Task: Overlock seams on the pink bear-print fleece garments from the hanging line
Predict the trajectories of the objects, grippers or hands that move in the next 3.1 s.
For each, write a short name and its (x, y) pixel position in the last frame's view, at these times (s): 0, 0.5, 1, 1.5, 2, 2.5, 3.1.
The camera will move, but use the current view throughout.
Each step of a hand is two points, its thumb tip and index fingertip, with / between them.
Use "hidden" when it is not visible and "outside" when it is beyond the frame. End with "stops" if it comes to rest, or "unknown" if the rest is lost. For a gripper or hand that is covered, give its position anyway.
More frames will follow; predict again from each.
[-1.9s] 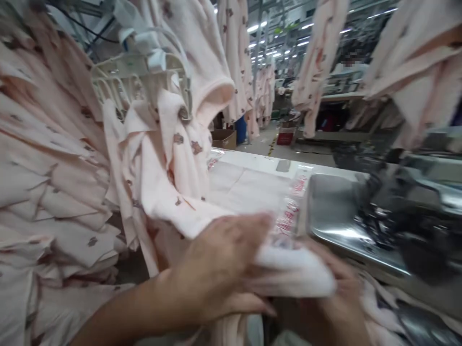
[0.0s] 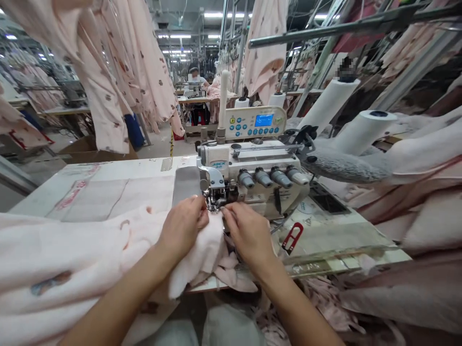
pink bear-print fleece garment: (101, 264) (81, 282) (68, 301) (61, 295) (65, 268) (85, 259) (51, 262)
left hand: (199, 210)/(202, 214) (201, 268)/(213, 253) (218, 301)/(229, 297) (217, 289)/(223, 286) (196, 208)/(194, 210) (193, 186)/(189, 186) (169, 172)/(166, 172)
right hand: (225, 207)/(223, 212) (213, 257)/(208, 244) (217, 285)/(219, 299) (240, 282)/(225, 278) (240, 270)/(225, 271) (230, 229)/(220, 224) (211, 260)/(224, 231)

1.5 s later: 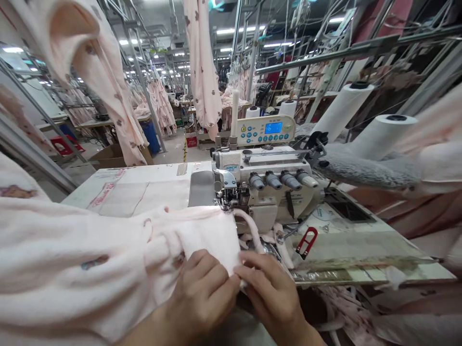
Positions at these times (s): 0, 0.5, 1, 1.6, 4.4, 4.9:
pink bear-print fleece garment: (112, 264) (110, 247) (123, 243) (92, 248) hidden hidden
left hand: (231, 277)/(236, 275) (211, 208)/(209, 210) (208, 189)/(204, 189) (186, 176)/(183, 176) outside (66, 273)/(87, 210)
right hand: (252, 274)/(238, 268) (252, 266)/(238, 264) (242, 227)/(233, 222) (224, 258)/(237, 232) outside/(109, 339) unknown

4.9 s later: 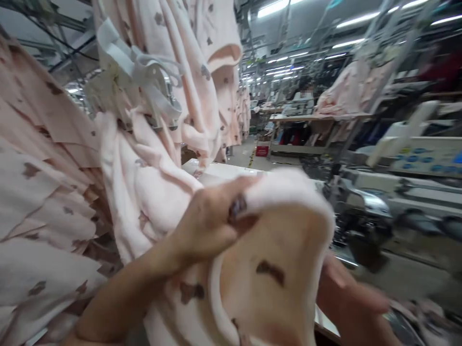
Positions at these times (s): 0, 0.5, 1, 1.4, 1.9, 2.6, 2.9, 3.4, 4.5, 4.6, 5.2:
pink bear-print fleece garment: (217, 250) (211, 232) (215, 216) (237, 219) (243, 214) (249, 223) (249, 223) (249, 222) (257, 221) (254, 222) (240, 226)
left hand: (258, 217)/(268, 182) (237, 181)/(243, 171) (335, 245)/(331, 239) (329, 231)/(325, 236) (329, 227)/(325, 232) (336, 239)/(340, 235) (337, 236)/(328, 241) (333, 233)/(328, 238) (340, 280)/(363, 273) (339, 288)/(355, 279) (357, 304)/(376, 305)

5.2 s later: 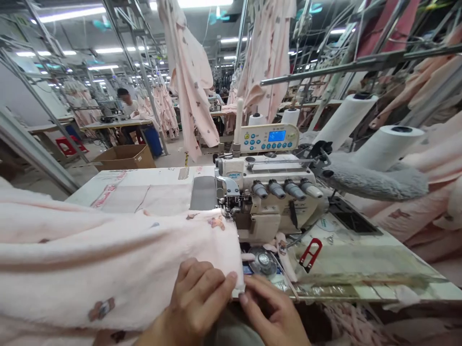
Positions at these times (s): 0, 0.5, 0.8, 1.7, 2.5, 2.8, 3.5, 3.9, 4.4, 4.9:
pink bear-print fleece garment: (119, 264) (110, 261) (108, 257) (65, 270) outside hidden hidden hidden hidden hidden
pink bear-print fleece garment: hidden hidden hidden hidden hidden (30, 245) (39, 270) (59, 275) (120, 289) (95, 267)
left hand: (226, 289)/(237, 280) (210, 212)/(207, 211) (209, 204)/(206, 203) (172, 215)/(173, 213) (73, 289)/(83, 271) unknown
right hand: (240, 293)/(232, 281) (250, 275)/(239, 272) (244, 253)/(233, 247) (215, 263)/(211, 260) (249, 284)/(258, 252) unknown

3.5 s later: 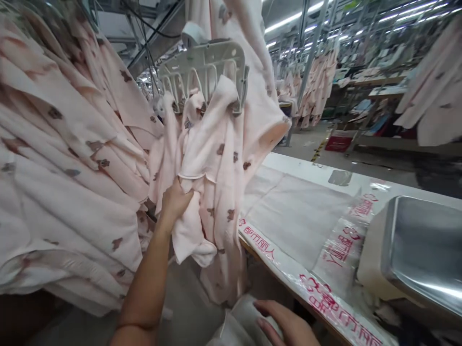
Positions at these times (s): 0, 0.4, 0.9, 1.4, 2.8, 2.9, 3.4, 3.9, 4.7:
pink bear-print fleece garment: (206, 187) (216, 197) (253, 238) (241, 209) (256, 210) (253, 209) (256, 212) (257, 210) (258, 214)
left hand: (190, 188)/(185, 178) (228, 222)/(207, 179) outside outside outside outside outside outside outside
right hand: (259, 315)/(251, 303) (235, 285)/(226, 284) outside/(373, 327) outside unknown

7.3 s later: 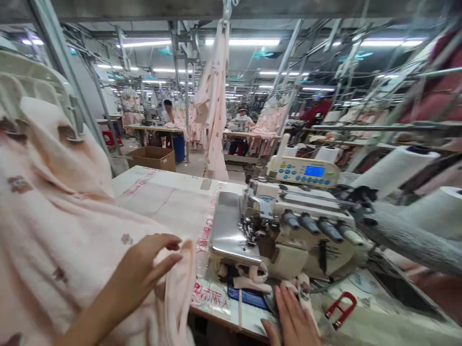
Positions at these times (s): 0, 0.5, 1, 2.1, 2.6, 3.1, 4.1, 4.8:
pink bear-print fleece garment: hidden (84, 208) (72, 230) (144, 247) (128, 239) (145, 243) (131, 238) (138, 236)

